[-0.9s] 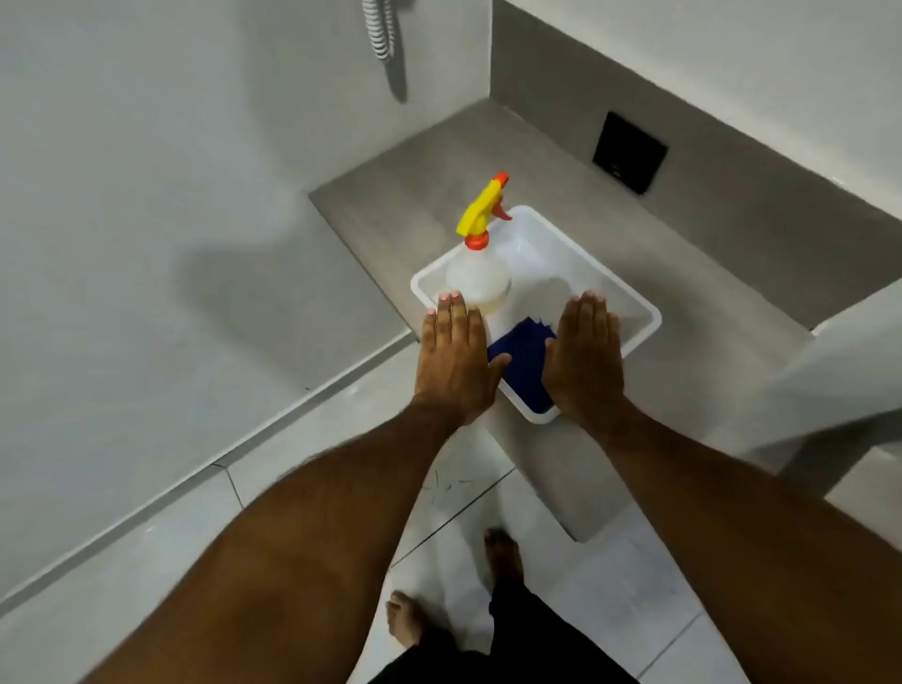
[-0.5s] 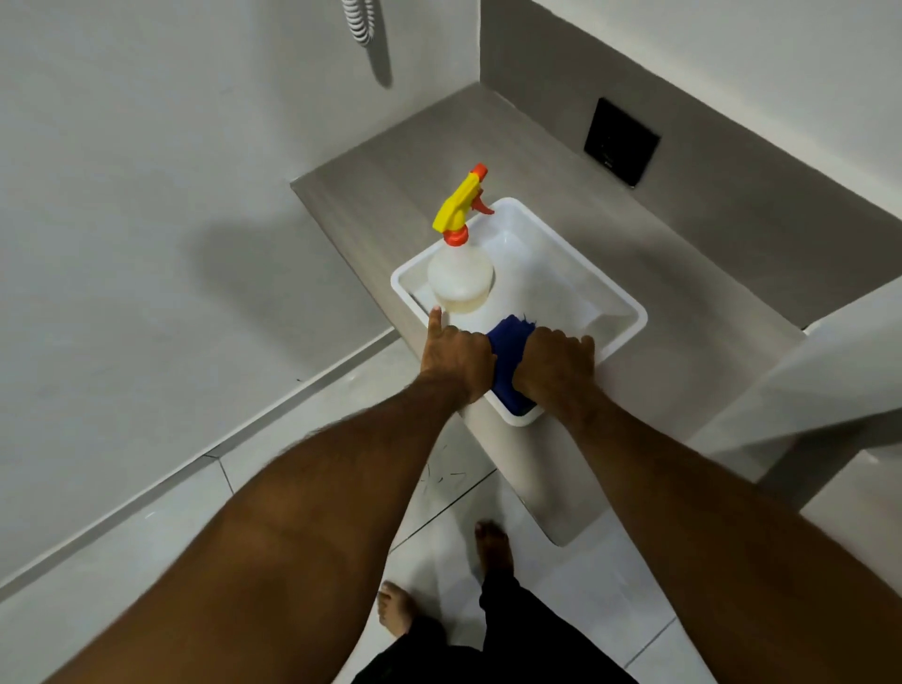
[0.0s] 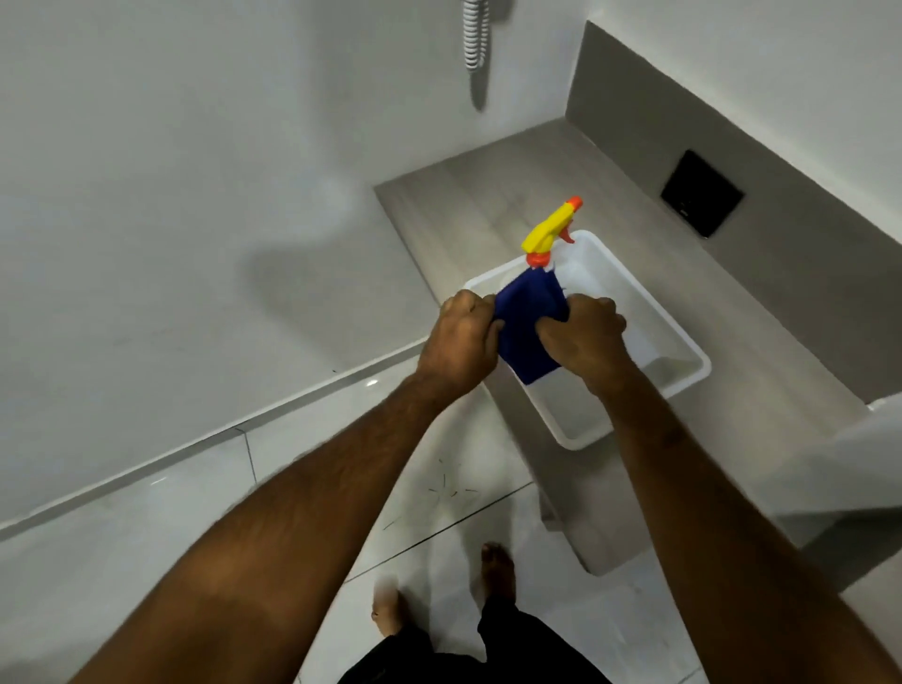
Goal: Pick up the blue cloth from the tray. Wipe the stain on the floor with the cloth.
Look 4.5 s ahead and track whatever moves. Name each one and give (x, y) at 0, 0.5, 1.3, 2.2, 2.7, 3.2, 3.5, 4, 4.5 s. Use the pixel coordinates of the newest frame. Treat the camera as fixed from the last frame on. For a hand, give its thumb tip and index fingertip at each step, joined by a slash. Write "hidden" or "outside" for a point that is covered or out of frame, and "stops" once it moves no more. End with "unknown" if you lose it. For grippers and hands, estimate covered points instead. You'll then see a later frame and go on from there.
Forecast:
blue folded cloth: (530, 323) (359, 397) (395, 513) (389, 525) (394, 521) (403, 514) (400, 479) (412, 488) (429, 493)
left hand: (495, 320)/(497, 308) (319, 434)/(296, 403) (382, 556)/(352, 518) (371, 555)/(340, 510) (375, 553)/(345, 502) (377, 548)/(351, 497) (383, 540)/(359, 488) (394, 532)/(370, 480) (408, 530)/(389, 475)
right hand: (544, 323)/(555, 321) (374, 405)/(380, 384) (400, 513)/(399, 501) (392, 547)/(378, 525) (399, 540)/(382, 516) (403, 536)/(391, 508) (392, 500)/(392, 473) (407, 507)/(402, 483) (430, 510)/(418, 490)

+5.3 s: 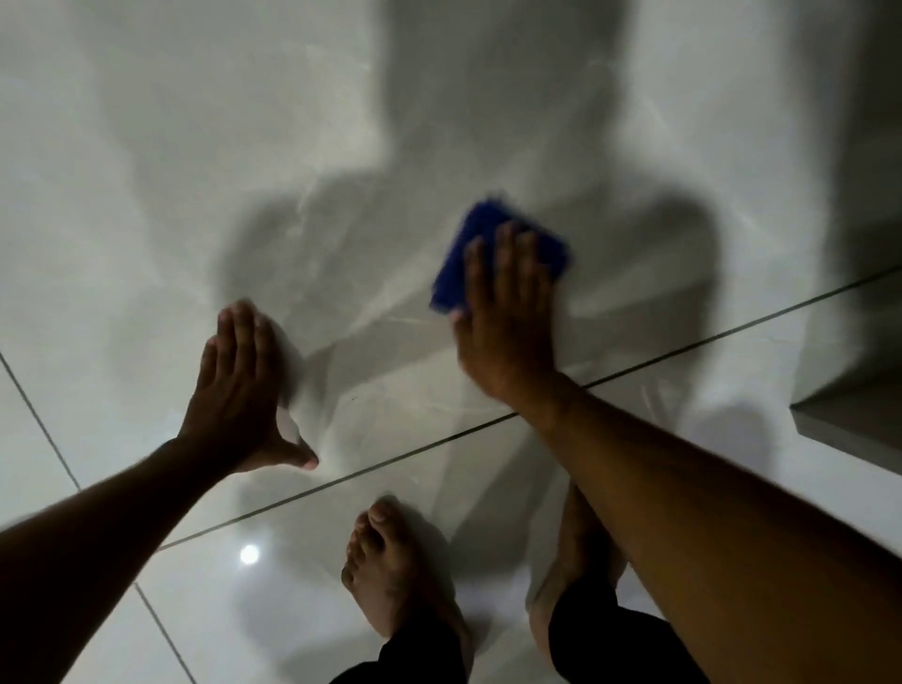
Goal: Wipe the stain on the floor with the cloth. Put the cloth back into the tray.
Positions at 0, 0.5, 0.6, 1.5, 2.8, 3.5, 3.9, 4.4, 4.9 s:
blue folded cloth: (499, 262) (457, 329) (418, 366) (403, 307) (305, 385) hidden hidden hidden hidden
left hand: (322, 474)/(261, 319) (320, 474)/(259, 328) (318, 476)/(250, 337) (293, 474)/(191, 349) (292, 471)/(180, 364) unknown
right hand: (463, 308)/(489, 242) (419, 371)/(445, 307) (404, 418)/(382, 357) (409, 349)/(381, 298) (266, 439)/(268, 377) unknown

